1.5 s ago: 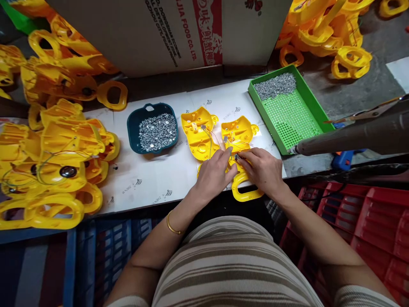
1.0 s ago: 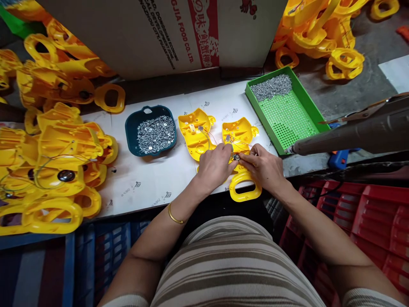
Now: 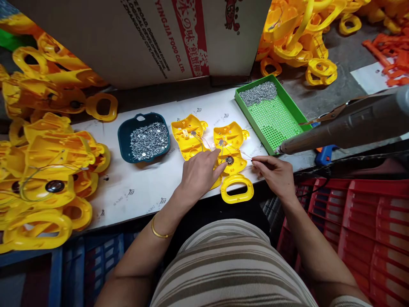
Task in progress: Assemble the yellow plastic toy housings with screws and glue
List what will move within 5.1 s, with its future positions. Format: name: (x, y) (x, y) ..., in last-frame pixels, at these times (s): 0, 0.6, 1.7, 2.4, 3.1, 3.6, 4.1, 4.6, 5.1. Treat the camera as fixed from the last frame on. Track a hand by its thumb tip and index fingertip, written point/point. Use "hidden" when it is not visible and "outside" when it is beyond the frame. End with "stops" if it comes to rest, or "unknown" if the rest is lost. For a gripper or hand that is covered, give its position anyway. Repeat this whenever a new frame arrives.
yellow plastic toy housing with handle: (231, 157) (231, 158) (224, 158) (213, 163) (213, 163) (213, 163) (213, 163) (213, 163) (239, 165)
yellow plastic toy housing with handle: (194, 148) (197, 151) (201, 154) (197, 154) (199, 153) (202, 157) (202, 165) (201, 164) (198, 165)
small round black speaker with wires: hidden hidden (203, 167) (208, 164) (200, 155) (199, 160) (200, 168) (198, 168) (194, 168)
left hand: (224, 163)/(219, 156) (229, 185)/(222, 181) (209, 168)/(201, 159) (205, 159)/(202, 159) (196, 165)/(186, 145) (199, 174)/(187, 149) (201, 177)/(190, 157) (198, 170)/(192, 151) (196, 174)/(192, 157)
right hand: (253, 162)/(252, 160) (236, 170)/(233, 170) (232, 178)/(221, 174) (214, 170)/(209, 162) (199, 156)/(200, 152) (199, 162)/(201, 159) (208, 170)/(205, 165) (207, 171)/(205, 169) (220, 154)/(220, 152)

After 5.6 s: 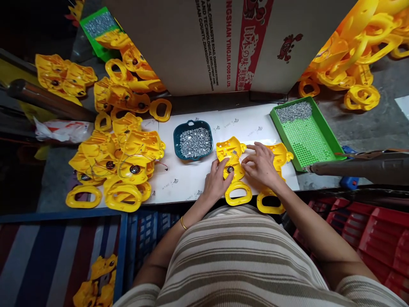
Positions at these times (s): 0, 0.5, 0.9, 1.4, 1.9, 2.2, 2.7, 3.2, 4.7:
left hand: (231, 173)/(228, 159) (231, 164)/(239, 148) (238, 153)/(237, 154) (235, 153)/(234, 151) (234, 181)/(233, 170) (232, 181)/(235, 174) (231, 177)/(229, 173) (217, 178)/(212, 167) (229, 190)/(228, 175)
right hand: (245, 164)/(243, 165) (240, 161)/(242, 166) (248, 162)/(243, 160) (237, 176)/(238, 180) (234, 173)/(235, 176) (234, 176)/(236, 178) (233, 178)/(233, 173) (237, 174)/(238, 174) (244, 195)/(234, 183)

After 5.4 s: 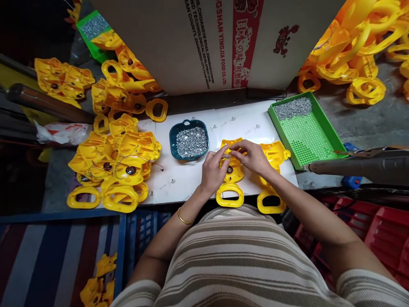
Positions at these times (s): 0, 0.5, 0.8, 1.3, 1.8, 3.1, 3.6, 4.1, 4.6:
gray electric screwdriver: (366, 165) (366, 165) (366, 165) (366, 165) (366, 165) (366, 165) outside outside (394, 145)
left hand: (227, 160)/(229, 146) (230, 152)/(230, 141) (230, 150)/(232, 149) (235, 156)/(234, 148) (235, 155)/(236, 153) stops
right hand: (233, 152)/(230, 149) (236, 150)/(229, 147) (239, 149)/(233, 149) (237, 149)/(238, 157) (247, 151)/(242, 148) unknown

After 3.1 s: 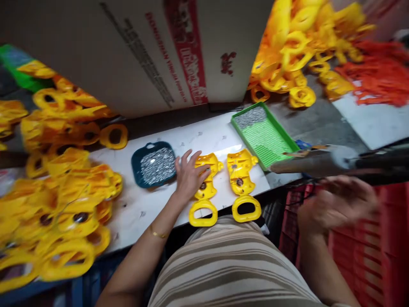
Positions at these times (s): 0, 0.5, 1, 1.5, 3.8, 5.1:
gray electric screwdriver: (315, 162) (343, 134) (341, 143) (329, 139) (305, 146) hidden
left hand: (208, 170)/(209, 168) (208, 168)/(208, 166) (207, 167)/(208, 166) (208, 167)/(208, 166) (206, 171)/(209, 167) (244, 169)/(247, 168)

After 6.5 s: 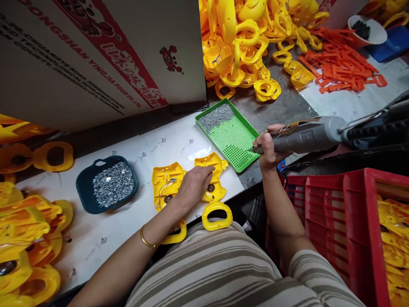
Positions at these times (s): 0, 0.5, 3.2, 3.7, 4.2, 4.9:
yellow plastic toy housing with handle: (213, 184) (212, 184) (211, 186) (210, 188) (210, 183) (204, 183)
yellow plastic toy housing with handle: (169, 195) (169, 195) (169, 195) (169, 195) (169, 195) (176, 190)
gray electric screwdriver: (300, 138) (293, 133) hidden (250, 150) (258, 160) (272, 180)
left hand: (211, 174)/(215, 169) (212, 173)/(213, 169) (214, 170)/(213, 171) (213, 167)/(214, 170) (213, 167)/(211, 165) (190, 192)/(177, 170)

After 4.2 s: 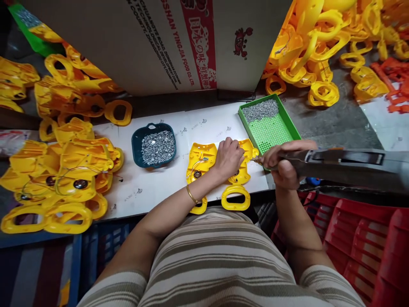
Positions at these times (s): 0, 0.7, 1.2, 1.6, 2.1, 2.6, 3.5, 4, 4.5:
yellow plastic toy housing with handle: (199, 171) (208, 167) stops
gray electric screwdriver: (311, 159) (329, 180) (334, 190) (318, 192) (290, 195) (285, 188) (310, 177) (303, 178) (278, 167)
left hand: (244, 157)/(242, 155) (219, 173)/(213, 149) (164, 148)/(164, 149) (169, 150)/(169, 148) (221, 190)/(224, 188) (224, 191)/(224, 183) (237, 206)/(238, 192) (237, 204)/(239, 191) (240, 206)/(238, 193)

